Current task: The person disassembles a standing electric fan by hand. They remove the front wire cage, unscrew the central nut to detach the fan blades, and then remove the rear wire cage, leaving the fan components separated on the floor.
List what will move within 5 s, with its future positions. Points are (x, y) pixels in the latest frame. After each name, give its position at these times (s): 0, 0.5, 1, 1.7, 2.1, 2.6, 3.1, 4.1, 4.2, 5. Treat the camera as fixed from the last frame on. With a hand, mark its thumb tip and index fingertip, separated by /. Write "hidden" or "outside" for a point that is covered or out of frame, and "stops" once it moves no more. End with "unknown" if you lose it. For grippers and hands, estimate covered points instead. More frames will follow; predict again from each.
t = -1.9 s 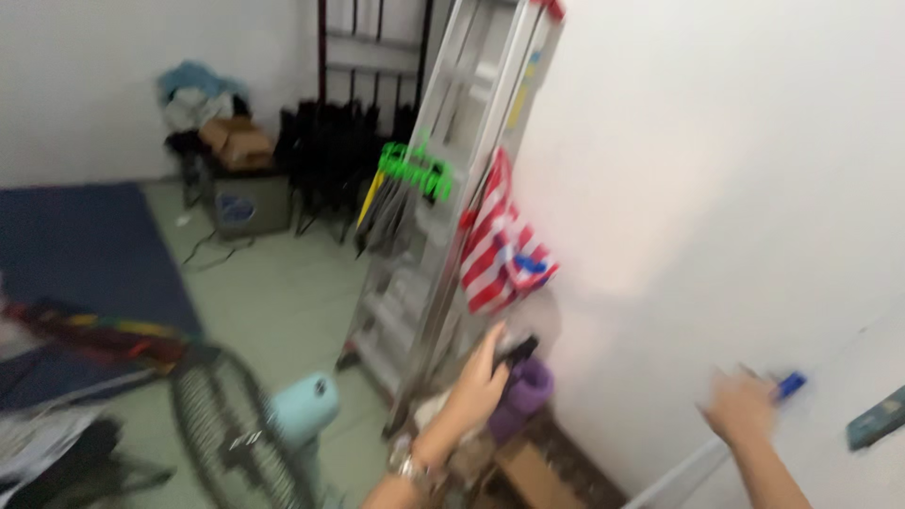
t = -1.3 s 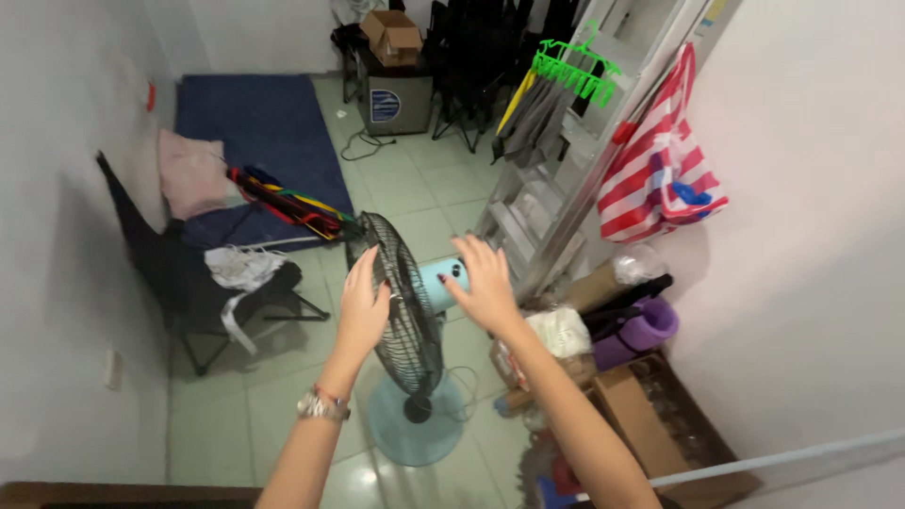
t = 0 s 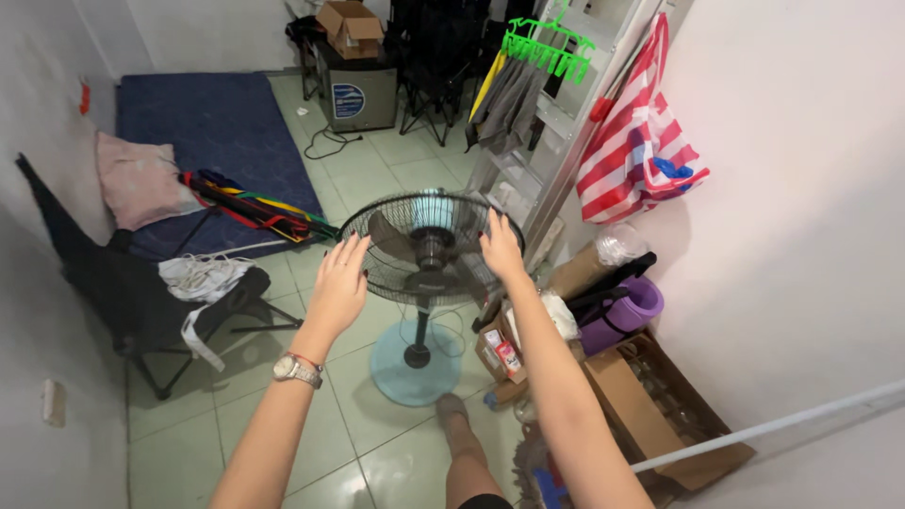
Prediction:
black front wire cage with logo: (430, 266) (438, 242) (442, 233) (444, 225) (434, 229) (438, 230) (436, 229) (439, 228) (441, 230) (429, 219)
left hand: (361, 274)/(364, 237) (374, 264)/(359, 226) (417, 205)/(407, 175) (451, 174)/(450, 166) (447, 174)/(447, 168) (451, 175)/(451, 170) (452, 171)/(452, 168) (454, 175)/(455, 171) (455, 174)/(455, 171) (329, 218)/(330, 218)
right hand: (482, 237)/(494, 209) (474, 242)/(499, 223) (508, 247)/(511, 245) (543, 212)/(541, 214) (537, 215)/(538, 219) (538, 220)/(540, 217) (541, 223)/(541, 217) (544, 228)/(543, 231) (545, 228)/(544, 232) (401, 182)/(404, 158)

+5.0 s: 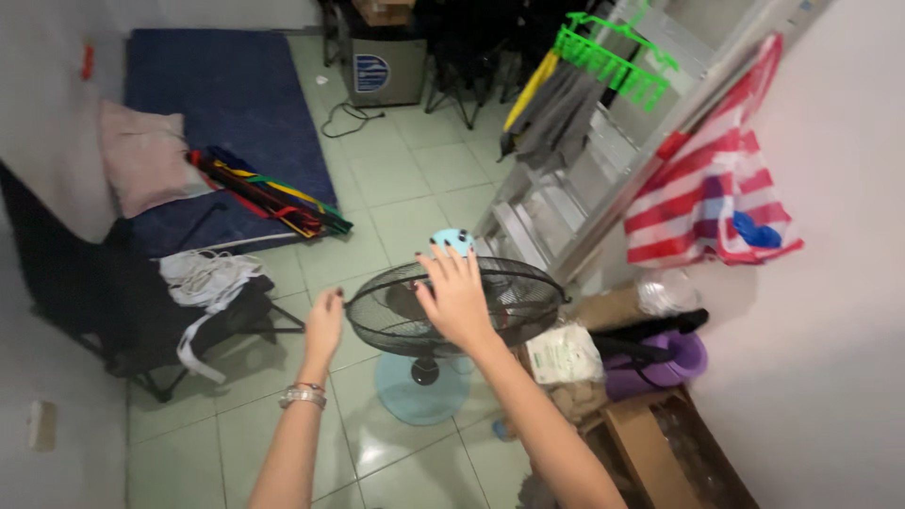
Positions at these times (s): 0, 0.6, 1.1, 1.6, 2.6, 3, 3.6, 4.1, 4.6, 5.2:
black front wire cage with logo: (452, 320) (445, 318) (445, 315) (458, 318) (486, 306) (491, 311) (489, 305) stops
left hand: (337, 294)/(339, 289) (351, 299)/(349, 313) (351, 298)/(339, 314) (348, 338)/(350, 328) (419, 355)/(415, 345) (420, 349)/(421, 339) (412, 345)/(411, 340) (402, 342)/(417, 339) (401, 332)/(408, 323) (398, 340)/(409, 335)
right hand: (422, 285)/(428, 256) (396, 283)/(404, 268) (397, 277)/(407, 266) (451, 327)/(447, 312) (517, 324)/(507, 321) (523, 326)/(517, 321) (521, 322)/(516, 326) (517, 320)/(509, 326) (512, 325)/(506, 328) (504, 322)/(503, 332)

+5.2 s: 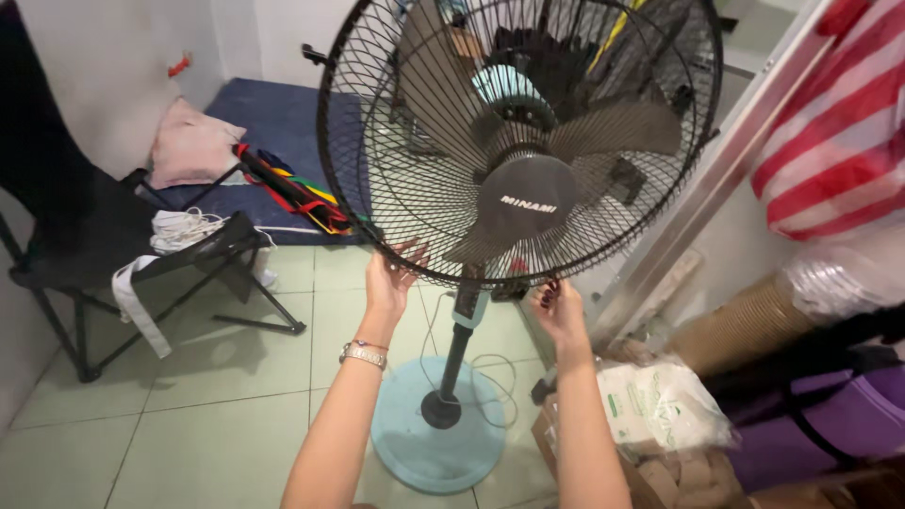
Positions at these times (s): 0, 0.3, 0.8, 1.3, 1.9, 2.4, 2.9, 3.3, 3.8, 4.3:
black front wire cage with logo: (525, 191) (537, 185) (544, 187) (555, 169) (71, 294) (3, 463) (195, 453) (233, 470) (262, 414) (262, 414)
left hand: (381, 244)/(400, 244) (356, 256)/(366, 256) (398, 217)/(357, 197) (379, 220)/(325, 195) (157, 350)/(202, 318) (93, 479)/(98, 463) outside outside (301, 354)/(250, 337) (388, 216)/(337, 179)
right hand: (558, 272)/(554, 286) (571, 275)/(563, 285) (620, 278)/(598, 261) (672, 266)/(666, 245) (390, 317)/(396, 308) (182, 475)/(187, 452) outside (274, 470)/(277, 434) (436, 342)/(453, 323) (636, 275)/(655, 263)

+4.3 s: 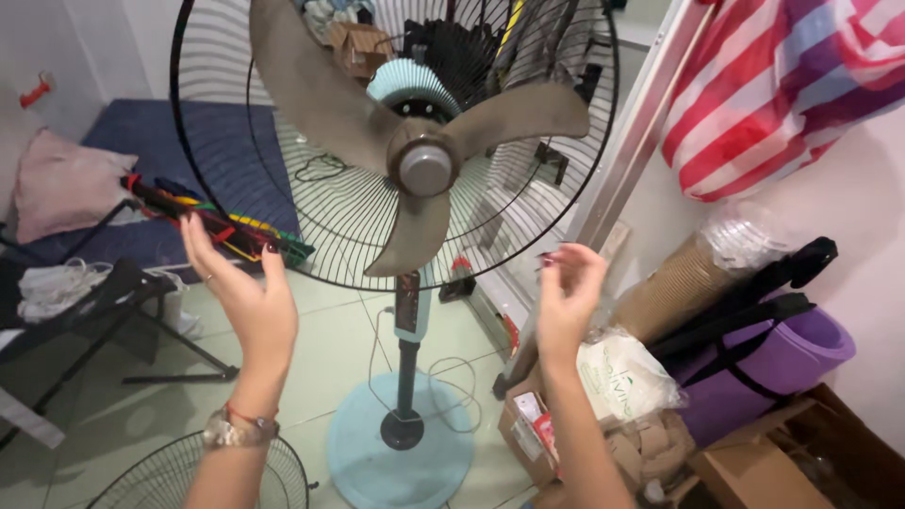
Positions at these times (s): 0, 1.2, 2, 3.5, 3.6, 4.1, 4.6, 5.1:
round gray blade nut: (426, 168) (416, 150) (413, 162) (432, 163) (425, 162) (419, 159) (417, 149) (426, 158)
left hand: (277, 243)/(205, 212) (332, 128)/(336, 150) (328, 126)/(332, 147) (345, 151)/(352, 163) (341, 152)/(347, 166) (340, 145)/(347, 162) (333, 138)/(340, 155) (343, 141)/(350, 157)
right hand: (548, 263)/(563, 248) (393, 167)/(443, 155) (431, 204)/(474, 152) (438, 141)/(442, 193) (435, 145)/(446, 195) (409, 172)/(431, 131) (402, 177)/(438, 131) (429, 134)/(462, 173)

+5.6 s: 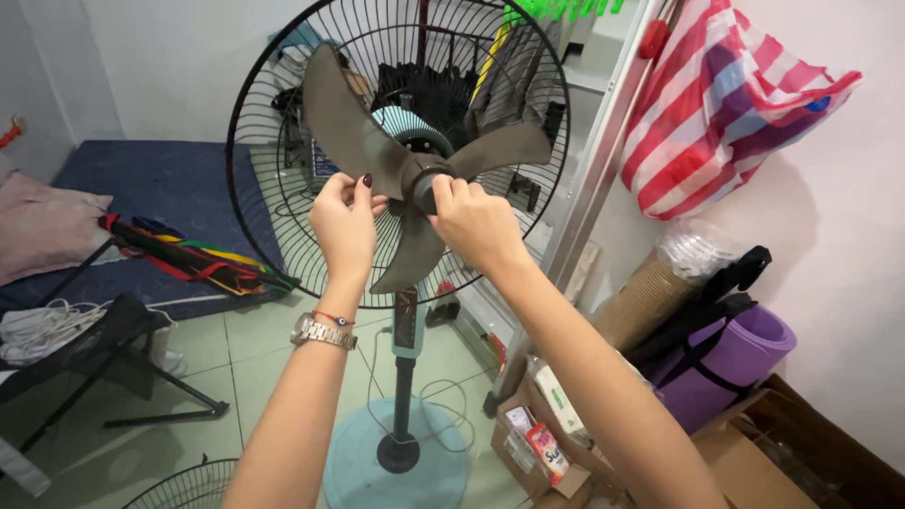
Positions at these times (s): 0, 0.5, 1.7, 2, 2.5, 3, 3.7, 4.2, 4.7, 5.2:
right hand: (431, 217)/(447, 189) (428, 195)/(460, 191) (431, 196)/(456, 200) (431, 188)/(459, 198) (428, 198)/(459, 207) (426, 205)/(462, 197) (449, 186)/(460, 207) (432, 195)/(460, 196) (434, 213)/(467, 211) (424, 209)/(463, 195)

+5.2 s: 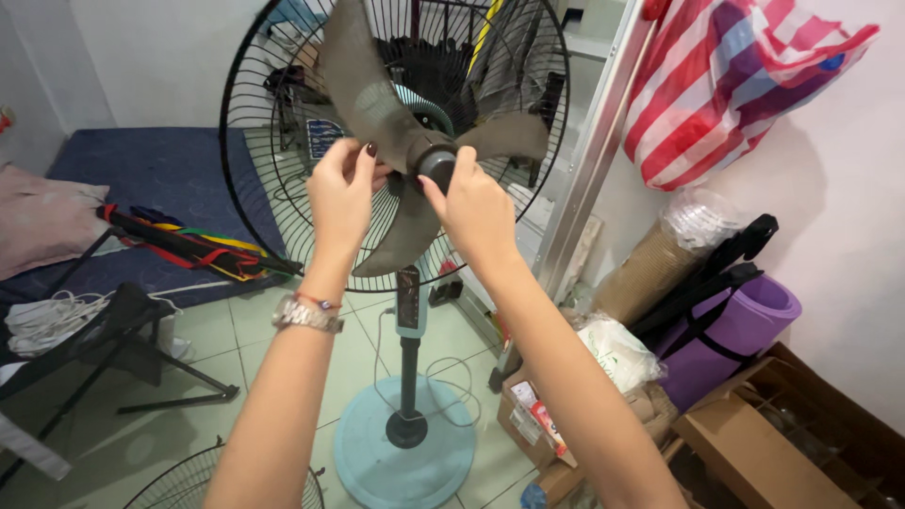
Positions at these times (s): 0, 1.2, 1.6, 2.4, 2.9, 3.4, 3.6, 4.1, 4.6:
left hand: (366, 149)/(374, 150) (408, 143)/(424, 156) (403, 148)/(420, 160) (417, 158)/(421, 161) (413, 158)/(416, 173) (407, 165)/(430, 168) (410, 168)/(422, 163) (413, 152)/(423, 155) (411, 156)/(421, 155)
right hand: (421, 180)/(462, 165) (433, 174)/(468, 158) (437, 192)/(454, 152) (460, 181)/(446, 149) (441, 189)/(449, 151) (455, 178)/(441, 152) (446, 186)/(447, 153) (444, 150)/(465, 179) (437, 180)/(461, 154)

